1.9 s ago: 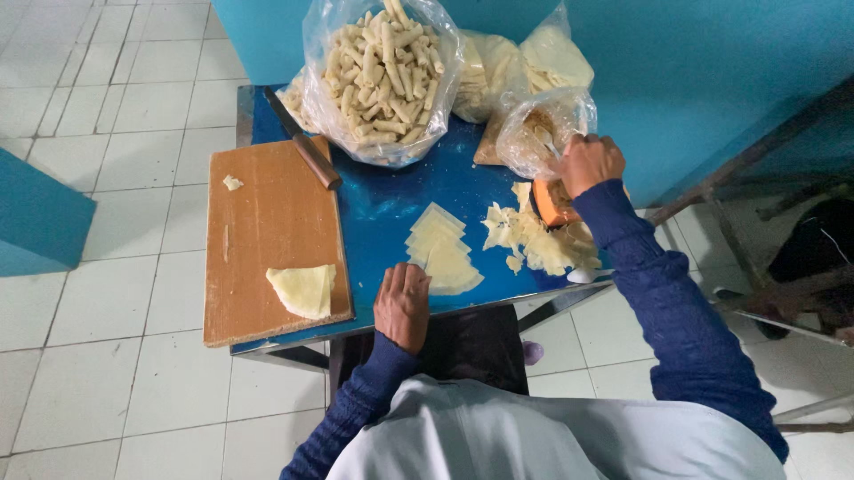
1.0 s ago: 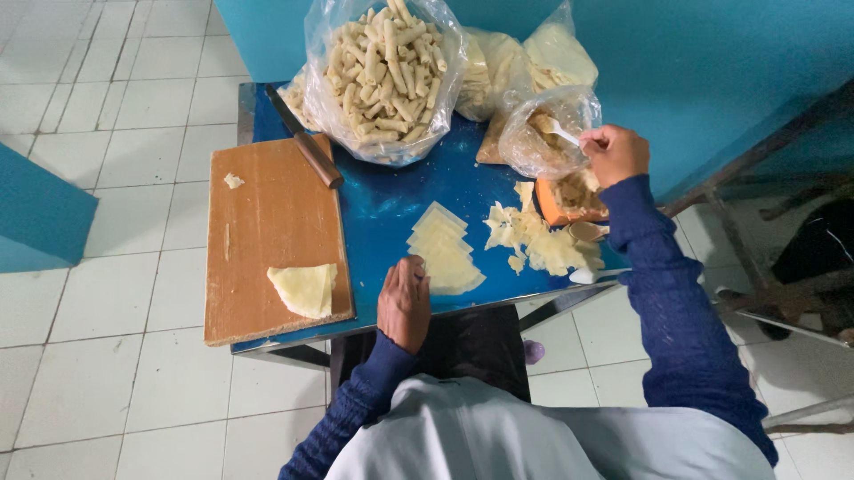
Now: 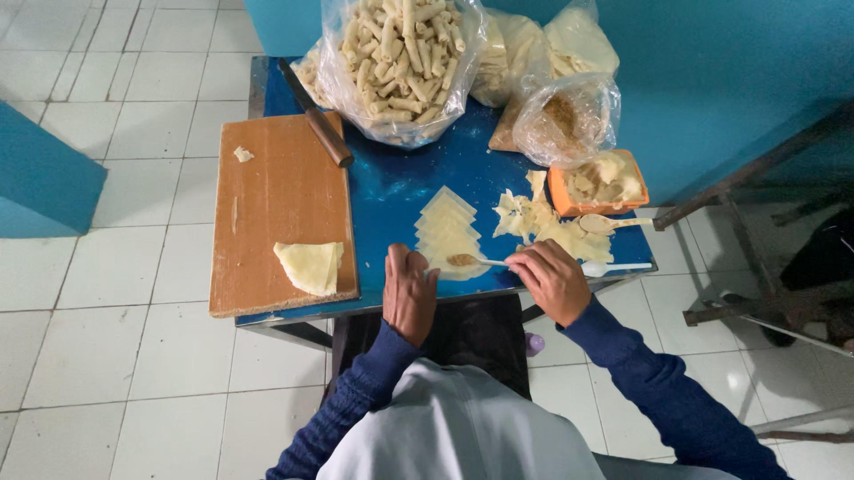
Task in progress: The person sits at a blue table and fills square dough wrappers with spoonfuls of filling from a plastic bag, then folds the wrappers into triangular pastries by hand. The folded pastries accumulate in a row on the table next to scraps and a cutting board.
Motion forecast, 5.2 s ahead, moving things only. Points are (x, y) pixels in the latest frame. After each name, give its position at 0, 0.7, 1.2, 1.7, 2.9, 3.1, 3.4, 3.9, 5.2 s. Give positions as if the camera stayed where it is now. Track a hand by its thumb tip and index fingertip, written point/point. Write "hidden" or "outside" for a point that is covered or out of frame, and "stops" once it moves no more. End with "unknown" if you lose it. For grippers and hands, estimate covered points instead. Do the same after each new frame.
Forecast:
white plastic spoon: (483, 261) (484, 262) (572, 123) (572, 138) stops
thin dough wrapper: (459, 259) (459, 259) (459, 259) (457, 262) (463, 261) (460, 256) (458, 259) (457, 263) (451, 236)
left hand: (435, 274)/(422, 269) (435, 266)/(429, 268) (435, 270)/(436, 254) (434, 264)/(435, 252) (453, 273)/(457, 263) (448, 258)/(452, 257) (451, 256)/(450, 257) (456, 261)/(453, 258) (454, 287)/(453, 258)
right hand: (514, 266)/(513, 260) (525, 270)/(519, 262) (589, 132)/(590, 126) (489, 268)/(494, 262) (476, 258)/(477, 254) (471, 253)/(471, 247) (469, 265)/(463, 253) (466, 263)/(469, 254) (478, 238)/(452, 206)

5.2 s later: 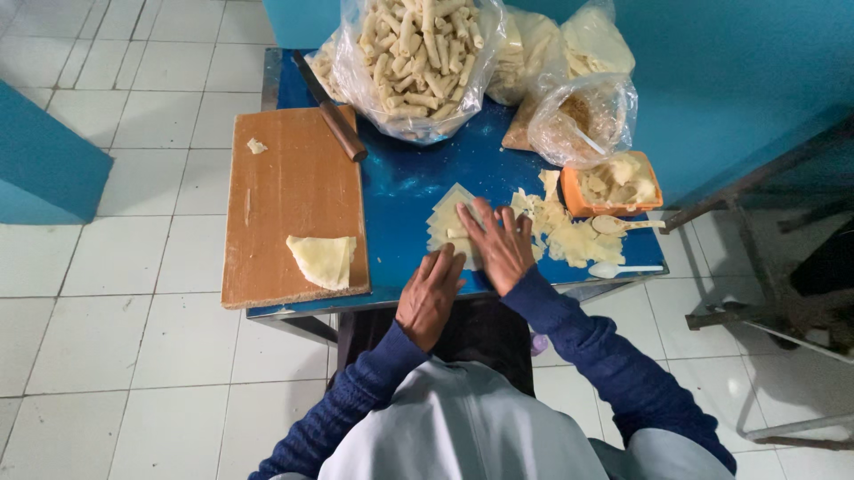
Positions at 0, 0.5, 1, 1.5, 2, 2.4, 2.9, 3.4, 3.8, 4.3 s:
white plastic spoon: (586, 139) (586, 139) (586, 140) (586, 141) (595, 124) (590, 124) (583, 164) (494, 252) (490, 256) (504, 250)
left hand: (462, 285)/(461, 256) (469, 294)/(471, 258) (480, 297)/(484, 257) (442, 271)/(428, 254) (438, 267)/(429, 266) (439, 267)/(431, 264) (438, 263)/(435, 250) (440, 264)/(431, 255) (441, 258)/(439, 257) (440, 259)/(439, 248)
right hand: (486, 236)/(462, 203) (466, 236)/(456, 198) outside (595, 132)/(601, 133) (609, 124)/(607, 126) (611, 130)/(612, 128) (612, 180)/(609, 175) (529, 260)/(527, 254) (527, 268)/(521, 260) (551, 263)/(544, 254)

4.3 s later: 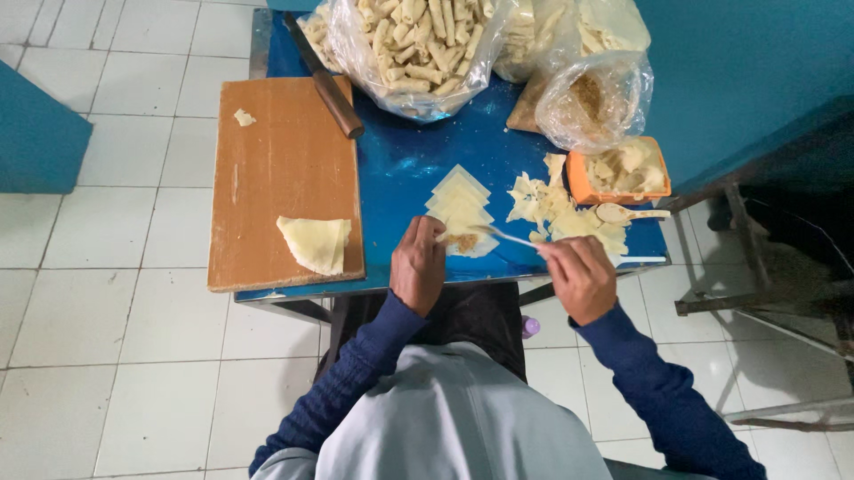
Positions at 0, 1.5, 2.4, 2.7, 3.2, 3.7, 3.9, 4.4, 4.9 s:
white plastic spoon: (504, 236) (603, 122) stops
thin dough wrapper: (466, 239) (464, 238) (464, 240) (466, 233) (461, 238) (464, 231) (461, 231) (461, 229) (467, 210)
left hand: (437, 242)/(437, 232) (449, 243)/(443, 222) (459, 265)/(461, 239) (453, 232)/(459, 230) (459, 246)/(457, 235) (457, 229)/(458, 226) (458, 226)/(456, 225) (454, 254)/(445, 228) (469, 275)/(464, 235)
right hand: (550, 250)/(545, 241) (493, 241)/(498, 236) (482, 240)/(481, 235) (478, 229)/(478, 222) (468, 239)/(468, 229) (471, 231)/(473, 222) (467, 234)/(473, 223) (480, 245)/(468, 220) (492, 207)/(467, 165)

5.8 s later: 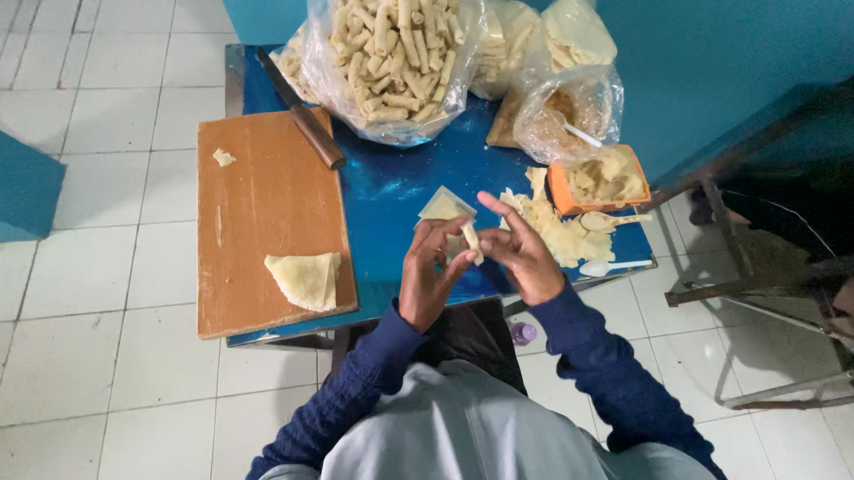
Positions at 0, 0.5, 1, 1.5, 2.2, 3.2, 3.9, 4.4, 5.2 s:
white plastic spoon: (579, 133) (579, 133) (579, 133) (573, 116) (584, 120) (474, 242) (495, 228) (568, 123) (566, 129)
thin dough wrapper: (471, 240) (433, 102) hidden hidden hidden hidden hidden hidden hidden
left hand: (472, 260)/(463, 228) (437, 262)/(408, 230) (432, 255)/(414, 237) (427, 249)/(423, 243) (423, 247)/(419, 234) (433, 247)/(423, 226) (440, 246)/(430, 228) (441, 259)/(437, 233) (447, 263)/(443, 236)
right hand: (485, 247)/(482, 202) (452, 105)/(453, 64) (598, 93)/(593, 90) (574, 118)/(587, 119) (603, 127)/(602, 121) (509, 245)/(500, 238) (531, 231)/(527, 227) (571, 153)/(563, 144) (475, 246)/(480, 239)

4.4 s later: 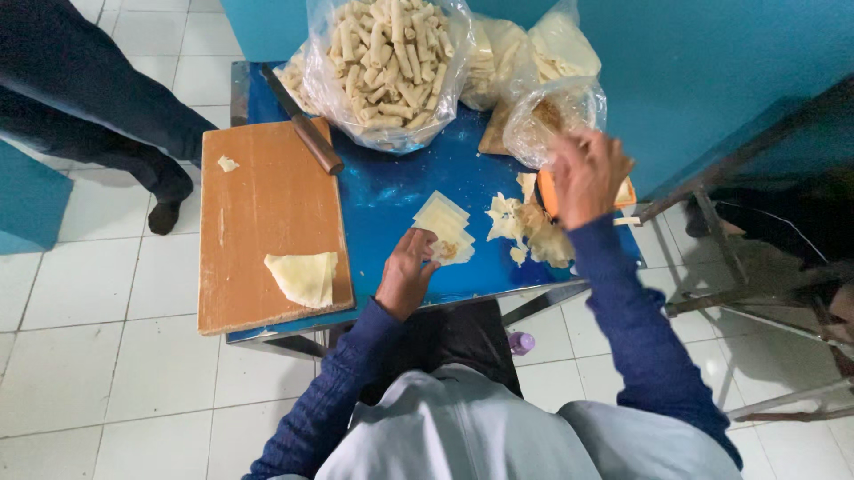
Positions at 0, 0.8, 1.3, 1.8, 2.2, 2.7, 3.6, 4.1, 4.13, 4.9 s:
left hand: (437, 265)/(433, 239) (443, 269)/(439, 242) (443, 269)/(441, 242) (440, 250)/(440, 248) (435, 239)/(436, 238) (435, 253)/(440, 241) (434, 240)/(440, 236) (439, 238)/(438, 238) stops
right hand: (561, 162)/(554, 153) (470, 252)/(475, 245) (463, 264)/(457, 250) (458, 238)/(459, 238) (453, 242)/(448, 234) (452, 246)/(453, 239) stops

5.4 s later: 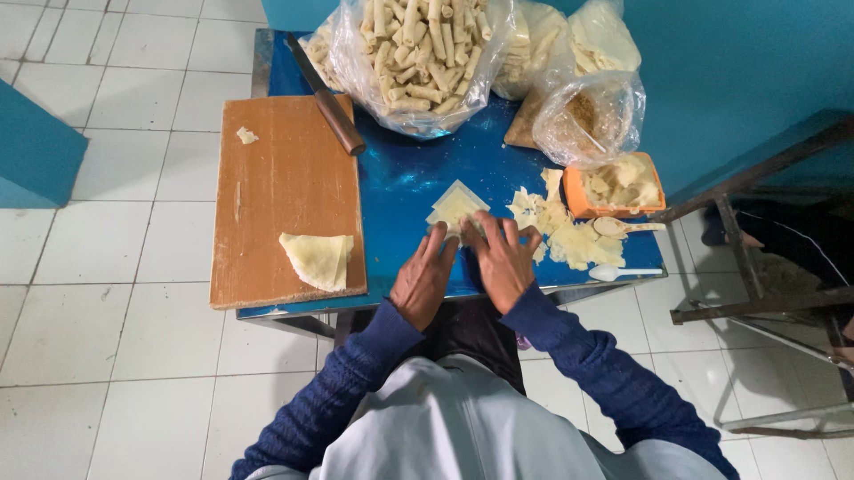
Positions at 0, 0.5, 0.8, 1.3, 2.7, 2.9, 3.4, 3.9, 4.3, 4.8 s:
white plastic spoon: (586, 137) (586, 137) (586, 137) hidden (596, 129) (590, 135) (599, 132) (482, 223) (481, 232) (577, 164)
thin dough wrapper: (458, 232) (459, 203) (463, 201) hidden hidden hidden hidden hidden hidden hidden
left hand: (445, 263)/(451, 240) (464, 272)/(457, 242) (468, 274)/(470, 239) (471, 272)/(472, 239) (432, 229)/(433, 222) (434, 230)/(433, 224) (434, 232)/(432, 213) (435, 230)/(429, 209) (439, 229)/(435, 209) (440, 229)/(439, 210)
right hand: (478, 245)/(465, 224) (486, 211)/(455, 172) (460, 204)/(455, 171) outside (613, 130)/(611, 127) (603, 131)/(600, 130) (633, 157)/(630, 146) (513, 230)/(510, 224) (520, 243)/(509, 236) (603, 187)/(603, 182)

